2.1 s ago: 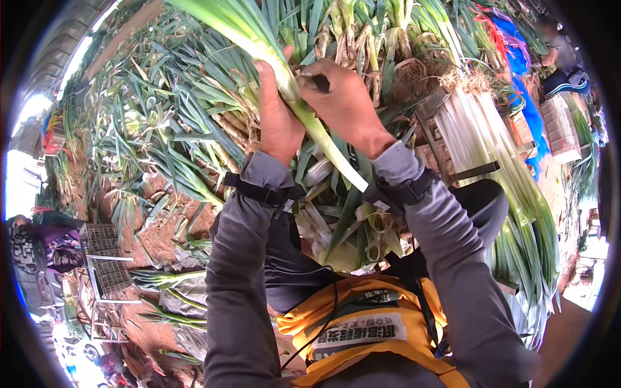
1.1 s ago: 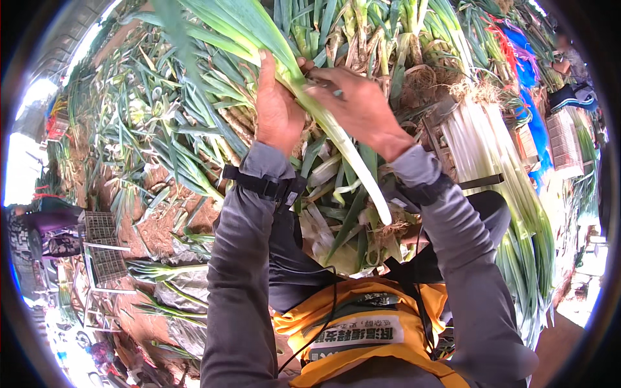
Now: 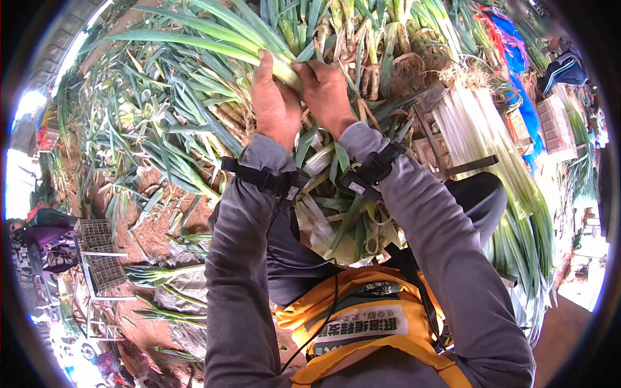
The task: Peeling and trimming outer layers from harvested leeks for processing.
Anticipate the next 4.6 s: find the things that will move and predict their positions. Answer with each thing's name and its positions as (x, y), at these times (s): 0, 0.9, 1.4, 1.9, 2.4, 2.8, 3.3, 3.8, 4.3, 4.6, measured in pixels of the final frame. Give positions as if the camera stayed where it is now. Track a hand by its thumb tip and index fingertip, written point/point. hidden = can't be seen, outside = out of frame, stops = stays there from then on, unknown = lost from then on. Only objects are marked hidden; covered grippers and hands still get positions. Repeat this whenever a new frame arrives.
long leek with roots: (289, 76) (288, 82) (276, 98) (248, 77) (256, 87) (244, 93) (250, 76) (366, 61) (588, 125) (512, 159)
left hand: (262, 53)/(274, 48) (192, 79)/(207, 66) (185, 83)/(201, 70) (159, 103)/(171, 85) (162, 87)/(181, 69) (152, 88)/(166, 70) (158, 97)/(171, 82) (279, 42)/(313, 41) (354, 64)/(361, 69) (374, 83)/(379, 88)
right hand: (297, 67)/(301, 72) (354, 124)/(370, 108) (339, 120)/(335, 94) (422, 143)/(418, 133) (333, 114)/(314, 100) (345, 174)/(337, 166) (340, 144)/(331, 143) (370, 39)/(355, 47) unknown

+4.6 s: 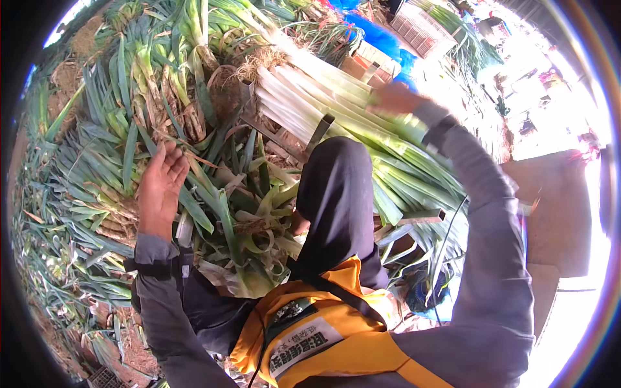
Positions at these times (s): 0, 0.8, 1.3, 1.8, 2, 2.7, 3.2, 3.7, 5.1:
long leek with roots: (354, 97) (340, 100) hidden hidden hidden hidden hidden hidden hidden
long leek with roots: hidden hidden (175, 98) (175, 98) (177, 95) (154, 121) (158, 167) (180, 171) (110, 227)
left hand: (154, 154)/(166, 150) (164, 157)/(176, 151) (116, 189)/(128, 180) (110, 203)/(125, 194) (111, 205)/(127, 196) (113, 182)/(123, 175) (140, 156)/(147, 156) (118, 126)/(139, 110) (49, 222)/(50, 211)
right hand: (365, 103)/(373, 93) (373, 114)/(376, 112) (165, 100)/(172, 91) (185, 128)/(196, 125) (177, 124)/(187, 126) (176, 165)/(192, 163) (209, 233)/(220, 215) (288, 309)/(284, 277) (236, 258)/(235, 254)

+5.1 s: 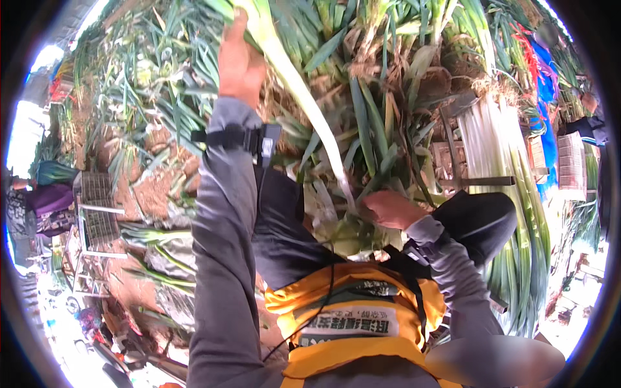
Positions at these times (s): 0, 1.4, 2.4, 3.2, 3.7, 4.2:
long leek with roots: (289, 78) (285, 53) (278, 63) (303, 71) (294, 68) (339, 75)
left hand: (236, 10)/(244, 6) (225, 8)/(245, 0) (215, 18)/(243, 6) (261, 22)/(273, 25) (254, 12)/(270, 13) (317, 20)/(333, 25)
right hand: (364, 207)/(363, 203) (392, 156)/(405, 138) (378, 179)/(381, 172) (347, 95)/(348, 91) (402, 140)/(405, 135) (343, 43)/(344, 52)

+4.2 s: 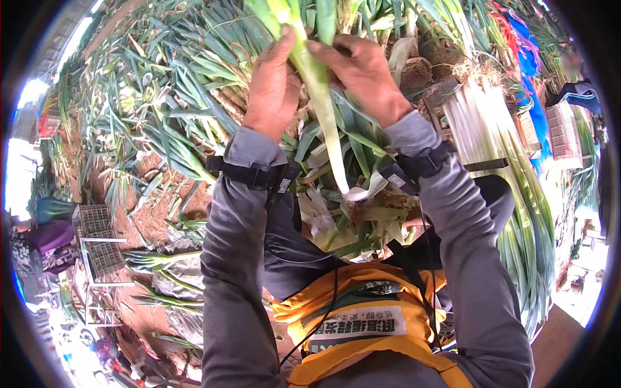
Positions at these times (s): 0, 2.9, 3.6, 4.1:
long leek with roots: (315, 82) (239, 102) (237, 86) (250, 68)
left hand: (285, 31)/(303, 33) (165, 85)/(183, 76) (151, 67)/(169, 51) (173, 41)/(195, 30)
right hand: (313, 50)/(316, 59) (492, 143)/(479, 134) (368, 171)/(378, 169) (305, 113)/(310, 106)

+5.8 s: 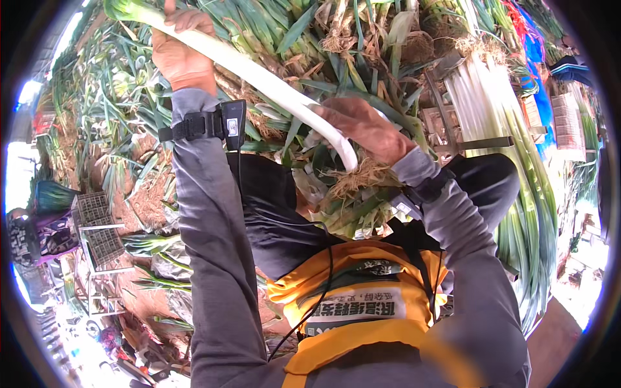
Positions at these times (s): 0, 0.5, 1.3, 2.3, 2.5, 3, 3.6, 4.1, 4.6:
long leek with roots: (247, 68) (247, 69) (236, 64) (251, 11) (271, 4) (295, 41) (290, 47) (264, 61) (260, 63)
left hand: (161, 17)/outside (165, 34)/(184, 27) (162, 17)/(179, 6) outside (258, 2)/outside outside outside outside outside
right hand: (320, 110)/(314, 120) (325, 113)/(331, 107) (351, 124)/(348, 112) (315, 2)/(314, 0) outside (276, 13)/(285, 10) (371, 43)/(362, 45) (335, 94)/(338, 75) (288, 85)/(290, 73)

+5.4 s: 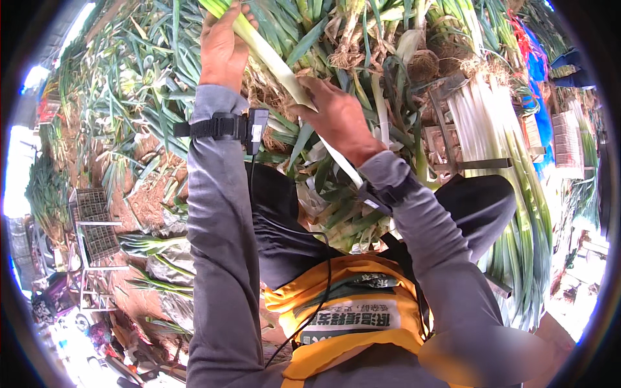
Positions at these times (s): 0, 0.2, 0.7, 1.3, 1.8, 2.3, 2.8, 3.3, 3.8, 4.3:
long leek with roots: (284, 76) (296, 71) (299, 69) (289, 80) (269, 93) (240, 84) (318, 43) (580, 94) (535, 171) (520, 190)
left hand: (235, 4)/(230, 1) outside outside outside (190, 25)/(188, 27) (158, 50)/(159, 52) (233, 38)/(255, 28) (301, 8)/(302, 18) (375, 41)/(379, 45) (385, 57)/(390, 62)
right hand: (298, 107)/(307, 80) (298, 92)/(305, 70) (309, 83)/(313, 74) (302, 96)/(309, 92) (354, 175)/(358, 169) (383, 190)/(383, 178) (356, 49)/(343, 44) unknown

